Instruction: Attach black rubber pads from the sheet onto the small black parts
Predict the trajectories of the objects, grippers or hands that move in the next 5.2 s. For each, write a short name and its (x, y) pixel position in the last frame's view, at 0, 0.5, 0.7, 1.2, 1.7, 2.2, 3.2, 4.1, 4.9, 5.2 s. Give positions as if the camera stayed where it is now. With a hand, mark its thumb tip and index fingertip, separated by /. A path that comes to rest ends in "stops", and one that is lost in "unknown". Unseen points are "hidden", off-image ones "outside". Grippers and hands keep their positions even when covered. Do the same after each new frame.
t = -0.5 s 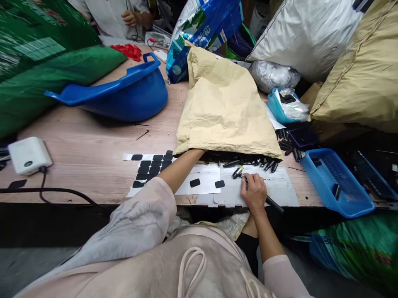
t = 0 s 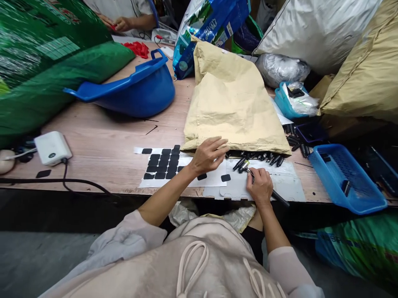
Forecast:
small hammer with black handle: (262, 185) (263, 184) (262, 184) (262, 184) (264, 184) (250, 192) (260, 187) (268, 190) stops
small black plastic part: hidden (203, 177) (202, 183) (227, 173) (225, 172) (225, 173) (226, 174) (227, 202) hidden hidden
small black plastic part: hidden hidden hidden hidden hidden hidden hidden hidden (238, 169) (230, 172)
left hand: (223, 155)/(228, 151) (216, 152)/(218, 150) (209, 185)/(208, 178) (230, 177)/(229, 172) (227, 177)/(225, 172) (226, 176)/(225, 172) (225, 177)/(224, 173) (223, 213)/(224, 210) (238, 172)/(236, 169) (229, 176)/(228, 172)
right hand: (250, 175)/(249, 170) (251, 175)/(250, 170) (250, 175)/(249, 170) (251, 173)/(250, 169) (252, 173)/(251, 170) (242, 180)/(238, 173) (253, 178)/(251, 169) (259, 177)/(259, 170) stops

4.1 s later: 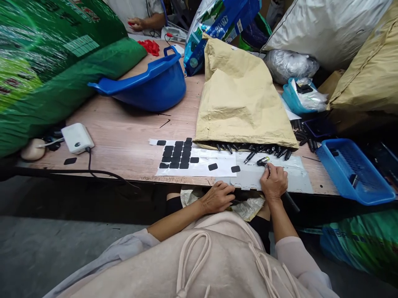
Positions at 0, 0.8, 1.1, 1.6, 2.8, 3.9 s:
small hammer with black handle: (276, 182) (276, 182) (276, 183) (260, 184) (274, 179) (274, 179)
small black plastic part: hidden (247, 162) (239, 164) (237, 165) (239, 166) hidden
left hand: (233, 202)/(234, 200) (247, 164)/(245, 162) (238, 168)/(237, 164) (239, 168)/(239, 165) (239, 169)/(238, 165) (230, 195)/(230, 195)
right hand: (267, 169)/(267, 163) (267, 169)/(266, 164) (267, 169)/(267, 163) (251, 173)/(248, 165) (264, 166)/(262, 161) (263, 167)/(262, 161)

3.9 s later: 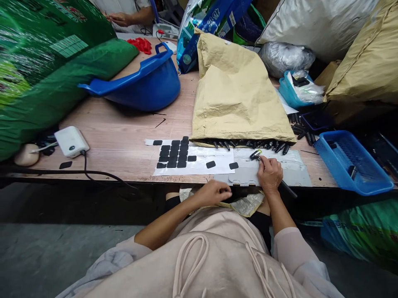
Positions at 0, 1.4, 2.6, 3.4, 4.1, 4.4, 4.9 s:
small hammer with black handle: (272, 174) (273, 174) (259, 178) (273, 174) stops
left hand: (229, 192)/(230, 192) (236, 165)/(234, 161) (236, 165)/(235, 162) (237, 165)/(234, 161) (221, 197)/(221, 194) (227, 199)/(228, 197) (230, 142)/(224, 142)
right hand: (261, 162)/(260, 157) (261, 162)/(261, 157) (251, 166)/(248, 160) (261, 162)/(260, 157) stops

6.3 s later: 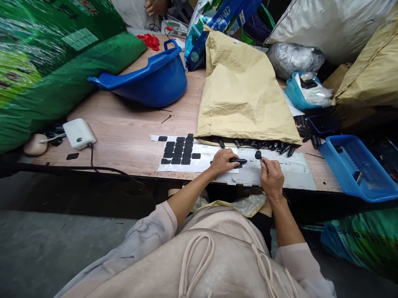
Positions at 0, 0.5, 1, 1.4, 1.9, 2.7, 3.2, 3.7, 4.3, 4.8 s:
small hammer with black handle: (270, 176) (258, 179) (266, 178) (275, 175) (274, 175) (274, 175) (274, 175) (272, 176) (264, 178) (280, 175)
small black plastic part: (238, 161) (235, 160) (239, 160) (239, 160) (243, 189) hidden hidden hidden hidden hidden
small black plastic part: (221, 144) (221, 144) (221, 144) (221, 144) (221, 144) (221, 142) (239, 158) (241, 159) stops
left hand: (238, 163)/(238, 160) (238, 161)/(240, 159) (238, 162)/(239, 159) (239, 164)/(238, 159) (242, 191)/(243, 187) (225, 144)/(220, 148) (235, 162)/(234, 160) (239, 162)/(239, 159) stops
right hand: (262, 164)/(259, 157) (249, 168)/(245, 160) (257, 166)/(254, 159) (263, 163)/(261, 158) (262, 164)/(261, 159) (262, 163)/(261, 159) (262, 163)/(261, 159) (264, 163)/(261, 156) (254, 167)/(250, 158) (268, 162)/(265, 157)

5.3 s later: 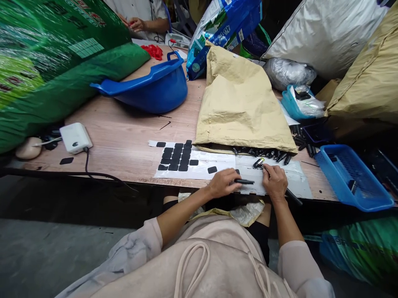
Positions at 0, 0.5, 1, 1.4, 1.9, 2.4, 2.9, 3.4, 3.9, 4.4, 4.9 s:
small hammer with black handle: (277, 182) (276, 182) (276, 183) (277, 183) (276, 182) (274, 182) (260, 180) (261, 181) (274, 180) stops
small black plastic part: hidden hidden hidden (215, 148) (236, 166) (236, 165) (235, 165) (236, 166) (236, 165) (237, 168) (225, 201)
left hand: (240, 185)/(240, 182) (222, 208)/(224, 204) (214, 145)/(209, 146) (215, 151)/(213, 149) (234, 168)/(235, 165) (237, 167)/(236, 165) (235, 167)/(236, 164) (236, 167)/(237, 164) (236, 168)/(237, 165) (237, 171)/(237, 168) (224, 206)/(226, 202)
right hand: (265, 169)/(263, 164) (265, 170)/(263, 164) (265, 170)/(263, 165) (265, 169)/(263, 165) (265, 169)/(263, 165) (263, 168)/(261, 162) (250, 169)/(246, 161) (251, 169)/(247, 161) (263, 167)/(260, 163) stops

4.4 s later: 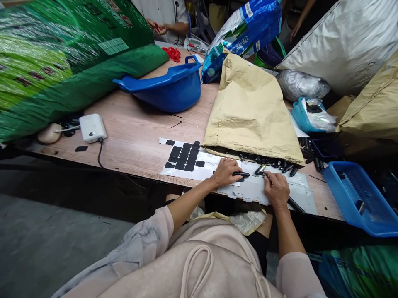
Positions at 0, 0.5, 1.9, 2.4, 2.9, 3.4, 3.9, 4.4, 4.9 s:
small hammer with black handle: (279, 190) (278, 189) (277, 189) (278, 189) (260, 194) (270, 194) (277, 190) stops
small black plastic part: (241, 174) (225, 206) hidden hidden hidden hidden hidden hidden hidden
small black plastic part: hidden hidden (239, 174) (241, 172) (239, 171) (242, 173) (241, 173) (239, 216) hidden
left hand: (241, 178)/(241, 174) (225, 211)/(227, 207) (237, 177)/(235, 174) (242, 175)/(241, 171) (243, 174)/(243, 171) (243, 175)/(243, 172) (242, 176)/(242, 172) (240, 219)/(241, 216) (224, 216)/(226, 215)
right hand: (266, 176)/(265, 172) (266, 177)/(264, 172) (266, 176)/(265, 173) (266, 177)/(264, 173) (253, 181)/(248, 172) (261, 181)/(257, 174) (265, 177)/(262, 172) stops

